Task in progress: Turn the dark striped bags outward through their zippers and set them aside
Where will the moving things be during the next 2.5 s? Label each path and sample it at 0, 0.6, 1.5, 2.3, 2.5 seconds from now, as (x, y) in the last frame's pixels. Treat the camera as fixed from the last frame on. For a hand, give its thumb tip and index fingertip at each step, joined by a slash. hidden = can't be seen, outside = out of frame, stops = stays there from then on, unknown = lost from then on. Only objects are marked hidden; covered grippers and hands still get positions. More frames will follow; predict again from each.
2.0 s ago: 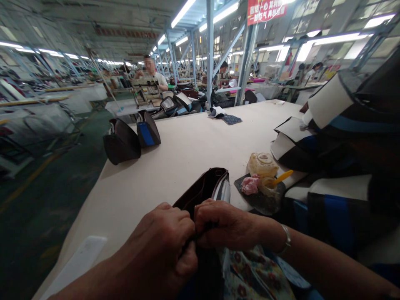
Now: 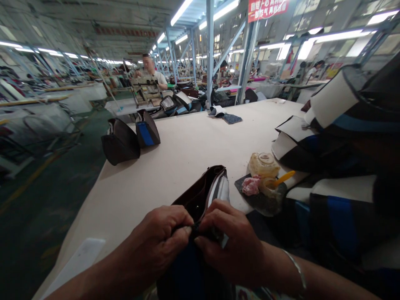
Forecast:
dark zippered bag with blue stripe: (197, 238) (198, 235) (196, 240) (195, 235) (189, 241)
left hand: (189, 228)/(189, 241) (190, 239)/(189, 242) (192, 225)/(187, 236) (181, 232)/(182, 242) (190, 230)/(173, 252)
right hand: (203, 239)/(203, 237) (204, 231)/(201, 241) (206, 209)/(197, 198) (197, 232)/(195, 230) (199, 241)/(196, 247)

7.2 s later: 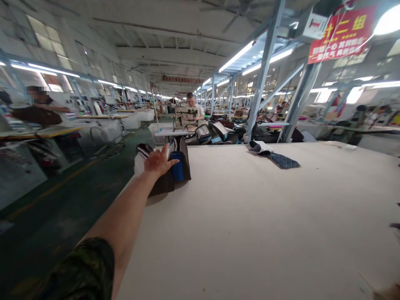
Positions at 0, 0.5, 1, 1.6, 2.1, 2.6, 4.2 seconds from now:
dark zippered bag with blue and light blue stripes: (180, 162) (190, 182) hidden hidden hidden hidden hidden
dark zippered bag: (154, 172) (161, 195) outside hidden hidden hidden hidden
left hand: (176, 160)/(165, 149) (174, 193)/(170, 202) unknown

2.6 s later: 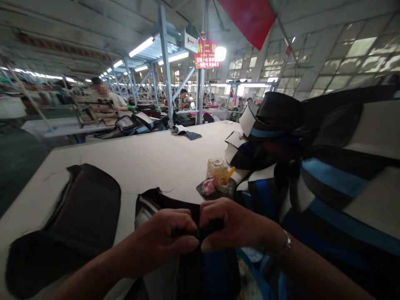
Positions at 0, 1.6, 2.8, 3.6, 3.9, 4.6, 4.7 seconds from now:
dark zippered bag with blue and light blue stripes: (191, 246) (194, 251) (175, 268) (168, 293) outside (174, 295) (175, 293)
left hand: (199, 243)/(193, 249) (195, 259)/(195, 272) (165, 299)/outside outside outside outside outside
right hand: (202, 262)/(206, 242) (217, 261)/(218, 258) outside/(170, 279) outside/(171, 288) outside/(172, 289) outside/(174, 290) outside/(172, 289)

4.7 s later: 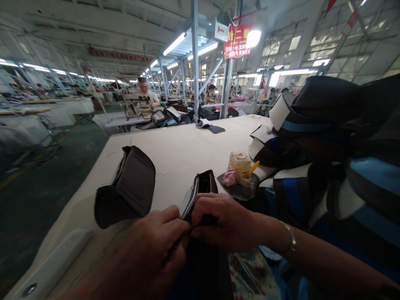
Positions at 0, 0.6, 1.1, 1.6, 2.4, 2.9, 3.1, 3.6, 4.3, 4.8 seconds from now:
dark zippered bag with blue and light blue stripes: (200, 235) (194, 244) (197, 244) (197, 244) (212, 221) hidden (137, 196) (193, 237) (211, 242) (213, 245)
left hand: (182, 238)/(190, 248) (193, 241)/(180, 262) (191, 235)/(184, 256) (190, 256)/(172, 270) (193, 237)/(204, 236) unknown
right hand: (194, 238)/(198, 231) (207, 243)/(203, 244) (204, 236)/(209, 242) (196, 259)/(202, 259) (195, 193)/(201, 189) unknown

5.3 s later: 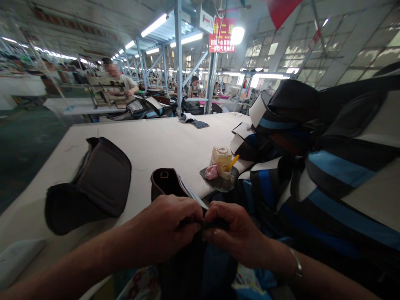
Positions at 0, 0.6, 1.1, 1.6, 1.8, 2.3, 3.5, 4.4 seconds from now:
dark zippered bag with blue and light blue stripes: (188, 238) (188, 235) (199, 240) (207, 248) (183, 249) (180, 255) (183, 252) (186, 249)
left hand: (190, 226)/(196, 229) (205, 226)/(201, 235) (204, 247)/(198, 258) (185, 227)/(183, 239) (156, 242)/(148, 249) (180, 235)/(176, 240) (189, 227)/(175, 239) (178, 224)/(170, 238)
right hand: (206, 236)/(208, 234) (218, 241)/(210, 245) (229, 235)/(222, 239) (203, 225)/(203, 224) (193, 254)/(189, 224) (189, 259)/(184, 215) (192, 231)/(184, 221) (187, 221)/(187, 220)

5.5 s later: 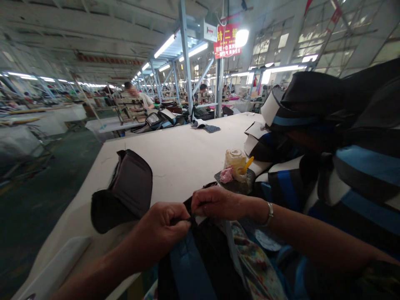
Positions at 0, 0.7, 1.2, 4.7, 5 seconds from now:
dark zippered bag with blue and light blue stripes: (197, 246) (199, 249) (202, 250) (320, 24) (320, 24)
dark zippered bag: (124, 191) (124, 191) (124, 191) (107, 188) (110, 222)
left hand: (190, 223)/(184, 234) (201, 227)/(184, 244) (198, 216)/(187, 241) (121, 206)/(122, 197) (156, 216)/(162, 211)
right hand: (196, 215)/(195, 216) (213, 234)/(202, 239) (206, 235)/(217, 234) (245, 107)/(243, 115) (161, 236)/(136, 201)

